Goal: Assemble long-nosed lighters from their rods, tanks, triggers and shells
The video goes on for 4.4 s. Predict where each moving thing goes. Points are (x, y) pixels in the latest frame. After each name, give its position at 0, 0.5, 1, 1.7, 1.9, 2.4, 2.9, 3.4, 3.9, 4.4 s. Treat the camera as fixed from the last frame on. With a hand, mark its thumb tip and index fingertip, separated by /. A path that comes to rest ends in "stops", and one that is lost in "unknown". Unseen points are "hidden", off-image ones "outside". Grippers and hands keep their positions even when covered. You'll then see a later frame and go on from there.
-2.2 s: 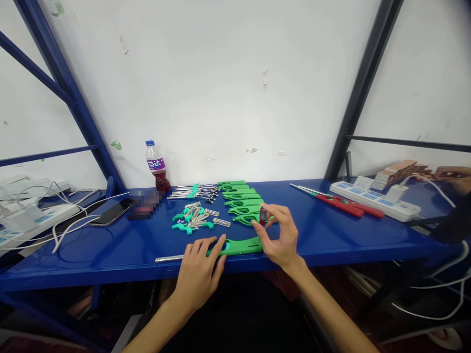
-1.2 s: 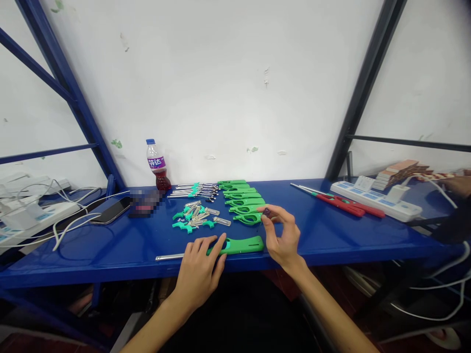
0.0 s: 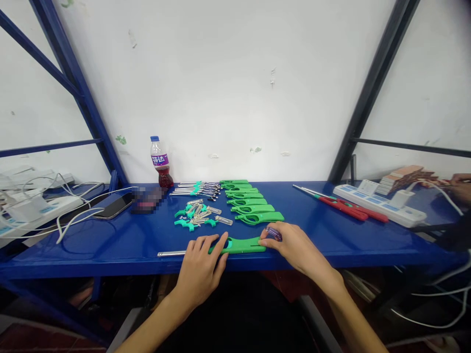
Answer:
purple-handled screwdriver: (274, 234) (273, 232) (243, 208) (238, 208) (256, 233) (271, 233) (275, 251) (277, 251) (244, 252) (239, 249)
green lighter shell cover half: (244, 245) (245, 245) (244, 245) (244, 247) (243, 248) (246, 244) (246, 252) (247, 242) (236, 243) (232, 241)
green lighter shell base half: hidden hidden hidden hidden hidden (245, 251) (245, 258) (246, 248) (233, 249) (232, 246)
left hand: (223, 252)/(229, 234) (224, 252)/(229, 234) (224, 252)/(228, 234) (224, 250)/(229, 237) (224, 251)/(227, 236) (215, 252)/(224, 239) (204, 259)/(224, 248) (221, 251)/(226, 240) (215, 246)/(224, 240) (214, 243)/(220, 238)
right hand: (260, 239)/(263, 243) (257, 235)/(263, 242) (228, 217)/(235, 221) (223, 211)/(229, 221) (240, 240)/(248, 246) (251, 252)/(259, 254) (252, 264)/(264, 266) (271, 243)/(255, 236) (226, 253)/(231, 241) (222, 248)/(231, 240)

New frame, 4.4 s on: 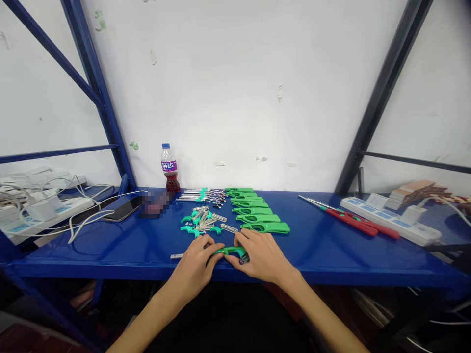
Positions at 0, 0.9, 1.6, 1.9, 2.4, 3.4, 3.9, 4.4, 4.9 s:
purple-handled screwdriver: (244, 259) (243, 258) (245, 256) (250, 254) (268, 238) (293, 243) (294, 245) (279, 246) (263, 253)
green lighter shell cover half: (237, 250) (237, 249) (239, 248) (241, 244) (258, 228) (285, 239) (288, 245) (315, 248) (310, 248)
green lighter shell base half: (237, 255) (236, 254) (238, 252) (236, 258) (250, 255) (253, 252) (253, 252) (254, 251) (250, 254)
metal lighter rod with teal slider: (180, 256) (181, 254) (181, 254) (181, 254) (181, 253) (181, 253) (180, 254) (188, 252) (195, 249)
left hand: (219, 251)/(225, 246) (220, 249)/(220, 251) (220, 250)/(220, 251) (221, 251)/(220, 252) (221, 251)/(220, 251) (222, 251)/(222, 251) (223, 250)/(223, 249) (231, 247)/(235, 245) (233, 243)/(237, 248)
right hand: (227, 257)/(237, 248) (227, 255)/(240, 249) (228, 251)/(240, 248) (232, 247)/(242, 244) (250, 227)/(256, 233) (274, 241)/(282, 242) (275, 240)/(282, 243) (264, 238)/(267, 242) (253, 243)/(255, 248)

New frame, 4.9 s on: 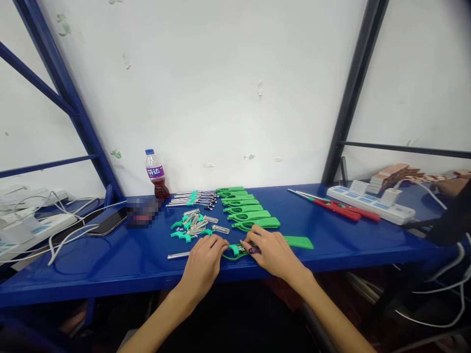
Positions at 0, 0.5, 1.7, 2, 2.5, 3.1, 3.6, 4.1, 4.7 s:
purple-handled screwdriver: (255, 250) (255, 250) (264, 246) (265, 247) (265, 250) (264, 249) (266, 248) (266, 251) (266, 253)
teal lighter trigger: (234, 249) (216, 241) hidden hidden hidden hidden hidden hidden hidden
left hand: (224, 244)/(229, 249) (209, 235)/(214, 231) (237, 245)/(243, 247) (237, 245)/(242, 248) (237, 244)/(241, 248) (238, 245)/(240, 250) (236, 244)/(238, 248) (240, 246)/(245, 243) (242, 248)/(245, 246)
right hand: (244, 242)/(247, 246) (245, 241)/(244, 243) (261, 242)/(249, 246) (259, 243)/(248, 246) (256, 244)/(249, 242) (264, 246)/(254, 243) (267, 246)/(257, 242) (255, 244)/(249, 242) (253, 246)/(248, 243)

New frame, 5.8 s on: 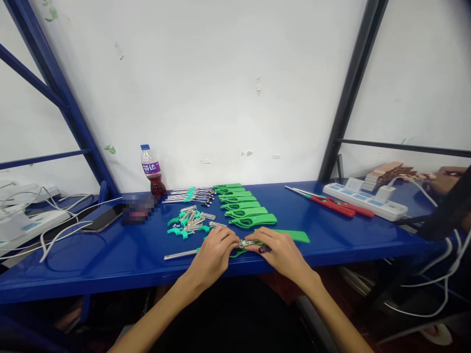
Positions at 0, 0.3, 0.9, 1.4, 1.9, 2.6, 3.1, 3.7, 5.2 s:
left hand: (235, 241)/(241, 247) (235, 240)/(240, 246) (235, 241)/(239, 246) (234, 241)/(237, 247) (232, 239)/(234, 244) (196, 224)/(198, 230) (196, 228)/(199, 233) (223, 238)/(230, 229) unknown
right hand: (249, 246)/(245, 241) (249, 245)/(245, 241) (250, 244)/(245, 240) (250, 244)/(245, 239) (254, 238)/(252, 239) (253, 239)/(251, 237) (253, 239)/(252, 236) (251, 245)/(249, 236) (257, 238)/(252, 239)

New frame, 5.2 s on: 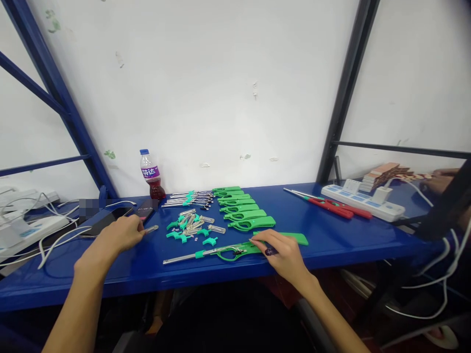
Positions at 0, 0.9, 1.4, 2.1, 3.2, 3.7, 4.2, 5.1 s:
purple-handled screwdriver: (270, 251) (264, 252) (264, 252) (264, 252) (262, 253) (262, 253) (262, 252) (304, 241)
green lighter shell cover half: (295, 237) (295, 237) (295, 237) (295, 237) (295, 237) (295, 237) (295, 237) (282, 236)
metal lighter rod with teal slider: (191, 257) (214, 251) (218, 246) (201, 227) (190, 201) (191, 204) stops
right hand: (256, 241)/(251, 242) (252, 244)/(246, 248) (252, 244)/(247, 247) (253, 244)/(247, 247) (252, 243)/(247, 246) (251, 243)/(247, 246) (252, 243)/(247, 246) (288, 239)/(286, 234)

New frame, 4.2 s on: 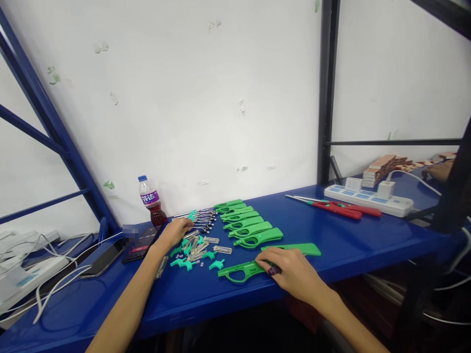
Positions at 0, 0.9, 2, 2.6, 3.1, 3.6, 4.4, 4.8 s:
purple-handled screwdriver: (274, 271) (317, 252) (334, 253) (330, 257) (324, 253) (304, 257) (296, 256) (298, 250)
green lighter shell cover half: (301, 249) (292, 249) (305, 247) (299, 250) (294, 247) (274, 255) (269, 254) (269, 248)
green lighter shell base half: (250, 269) (252, 267) (265, 262) (271, 258) (272, 257) (272, 262) (268, 260) (269, 254)
metal lighter rod with teal slider: (196, 227) (197, 226) (182, 232) stops
left hand: (194, 230)/(193, 225) (198, 221)/(199, 222) (280, 301)/(277, 266) (286, 298)/(281, 261) (283, 299)/(283, 266) (268, 318)/(281, 291) (269, 317)/(284, 296) (269, 316)/(284, 296)
right hand: (261, 261)/(257, 266) (299, 251)/(297, 245) (319, 249)/(313, 246) (308, 255)/(303, 246) (305, 253)/(298, 244) (288, 258)/(281, 249) (283, 255)/(274, 246) (282, 250)/(276, 239)

